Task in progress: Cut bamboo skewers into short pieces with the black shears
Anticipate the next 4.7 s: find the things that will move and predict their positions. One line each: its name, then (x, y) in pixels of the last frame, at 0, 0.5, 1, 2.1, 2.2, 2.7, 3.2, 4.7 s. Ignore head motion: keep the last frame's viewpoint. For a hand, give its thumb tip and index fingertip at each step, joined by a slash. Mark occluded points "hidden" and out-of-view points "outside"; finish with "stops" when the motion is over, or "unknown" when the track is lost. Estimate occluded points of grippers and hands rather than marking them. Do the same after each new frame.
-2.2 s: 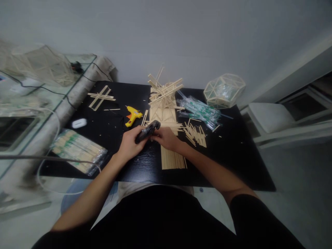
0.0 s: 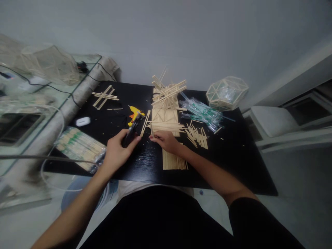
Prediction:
black shears: (132, 130) (140, 121) (145, 128) (141, 137) (144, 136) (145, 136) (144, 136) (151, 150)
short bamboo piece: (153, 133) hidden hidden hidden hidden hidden hidden (152, 143)
left hand: (141, 138)/(137, 136) (154, 132)/(148, 131) (153, 134)/(148, 132) (133, 145)/(130, 137) (136, 144)/(133, 136) (134, 145)/(133, 141) (128, 144)/(131, 141) (153, 152)/(148, 159)
right hand: (151, 139)/(150, 140) (151, 140)/(152, 142) (151, 140)/(152, 141) (150, 139)/(151, 140) (150, 139)/(151, 140) (151, 139)/(151, 141) (150, 140)/(151, 142) (160, 149)/(159, 157)

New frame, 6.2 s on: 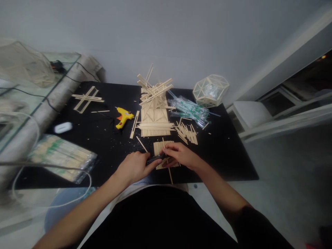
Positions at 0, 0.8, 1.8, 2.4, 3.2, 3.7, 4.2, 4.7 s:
black shears: (155, 159) (147, 142) (140, 136) (140, 136) (136, 135) (135, 136) (125, 137) (124, 137)
bamboo skewer: (168, 161) (169, 153) (161, 154) stops
bamboo skewer: hidden hidden hidden hidden hidden (157, 130) (155, 129) (162, 112)
left hand: (161, 160)/(148, 164) (143, 148)/(137, 160) (136, 142)/(135, 157) (136, 142)/(136, 156) (132, 140)/(135, 155) (131, 140)/(135, 154) (121, 138)/(131, 151) (120, 138)/(131, 151)
right hand: (160, 149)/(161, 155) (164, 137)/(165, 140) (167, 135)/(165, 133) (185, 136)/(187, 135) (162, 133)/(159, 133) (161, 132)/(159, 132) (161, 130)/(159, 132) (159, 107)/(161, 113)

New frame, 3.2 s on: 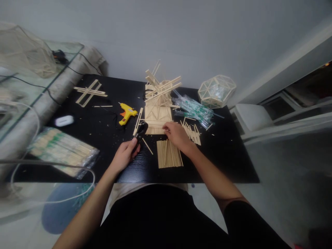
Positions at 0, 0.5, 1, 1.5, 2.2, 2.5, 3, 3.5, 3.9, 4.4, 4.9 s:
black shears: (140, 133) (139, 133) (129, 134) (128, 134) (136, 127) (138, 128) (141, 130) (140, 131) (141, 129) (139, 129) (143, 131)
bamboo skewer: hidden (161, 128) (158, 127) (171, 110) (155, 123) (155, 125) (154, 125) (152, 127) stops
left hand: (136, 138)/(138, 152) (135, 137)/(138, 152) (125, 135)/(134, 149) (124, 134)/(134, 148) (134, 137)/(137, 142) (138, 136)/(137, 136) (143, 138)/(138, 139) (142, 138)/(135, 146) (141, 135)/(136, 146) (140, 136)/(138, 139) (143, 137)/(139, 141)
right hand: (165, 131)/(162, 131) (164, 131)/(162, 131) (165, 128)/(162, 130) (168, 105)/(170, 111) (151, 123)/(149, 126) (152, 124)/(149, 128) (149, 129)/(151, 129) (149, 130)/(149, 129) (151, 129)/(148, 128) (149, 128)/(150, 129) (147, 130)/(152, 130)

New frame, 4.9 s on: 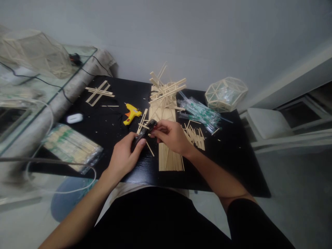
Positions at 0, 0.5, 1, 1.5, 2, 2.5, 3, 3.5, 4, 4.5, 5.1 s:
black shears: (145, 132) (144, 131) (144, 131) (144, 133) (148, 143) (151, 142) (146, 136) (147, 136) (127, 135) (93, 127) (122, 124)
bamboo skewer: (154, 131) (152, 130) (152, 131) (154, 133) (170, 155) (169, 151) (200, 143) (204, 154) (156, 142) (133, 143) (134, 147)
left hand: (144, 139)/(141, 142) (144, 138)/(141, 142) (143, 139)/(140, 143) (143, 138)/(139, 147) (150, 144)/(144, 151) (152, 142)/(141, 154) (142, 140)/(135, 156) (142, 142)/(137, 154) (137, 144)/(142, 148) (119, 133)/(116, 136) (131, 134)/(127, 136)
right hand: (147, 132)/(153, 132) (148, 132)/(150, 131) (148, 133)/(151, 131) (146, 134)/(153, 133) (153, 137)/(156, 138) (153, 135)/(157, 136) (187, 126)/(194, 129) (195, 136)/(199, 136) (177, 131)/(178, 133) (148, 149)/(150, 147) (143, 149)/(143, 144)

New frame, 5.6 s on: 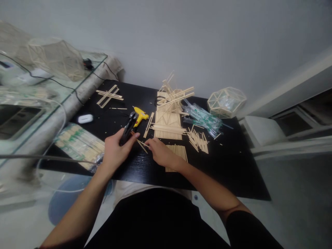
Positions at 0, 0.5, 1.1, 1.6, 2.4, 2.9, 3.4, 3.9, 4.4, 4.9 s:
black shears: (129, 128) (146, 127) (145, 135) (142, 126) (139, 122) (136, 119) (134, 118) stops
short bamboo piece: (143, 147) (152, 146) (153, 147) (154, 150) (156, 152) (158, 151) (157, 148) (155, 148) (154, 150) (152, 150)
bamboo skewer: (142, 142) (150, 140) (151, 143) (152, 146) (152, 148) (150, 144) (148, 144) stops
left hand: (138, 135)/(133, 137) (151, 136)/(147, 136) (152, 143)/(150, 141) (154, 137)/(149, 135) (154, 135)/(150, 133) (151, 133)/(147, 132) stops
right hand: (152, 149)/(145, 148) (148, 146)/(148, 145) (149, 149)/(149, 149) (151, 152)/(148, 151) (151, 161)/(150, 154) (152, 157)/(152, 155) (148, 158)/(152, 159) (151, 156)/(153, 160) (150, 156)/(151, 160) (151, 157)/(156, 161)

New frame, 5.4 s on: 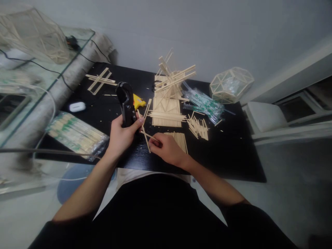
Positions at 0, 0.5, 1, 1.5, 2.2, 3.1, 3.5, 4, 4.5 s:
black shears: (126, 105) (128, 106) (130, 106) (134, 109) (127, 107) (120, 104) (119, 105) (130, 111) (148, 124)
short bamboo piece: (148, 136) (148, 138) (148, 137) (156, 129) (149, 138) (148, 140) (152, 128) (153, 134) hidden
bamboo skewer: (144, 132) (144, 132) (142, 133) (140, 136) (141, 133) (137, 131) (137, 131) (145, 128) hidden
left hand: (144, 118)/(140, 120) (144, 119)/(141, 120) (144, 120)/(140, 121) (145, 123)/(142, 123) (143, 120)/(139, 121) (138, 117)/(133, 118) (136, 116)/(131, 118) (144, 121)/(140, 121) (154, 130)/(153, 127)
right hand: (149, 144)/(154, 148) (149, 145)/(155, 149) (151, 144)/(155, 148) (154, 140)/(155, 143) (144, 146)/(145, 147) (149, 146)/(152, 149) (151, 133)/(150, 133) (152, 132)/(152, 132) (153, 136)/(151, 136)

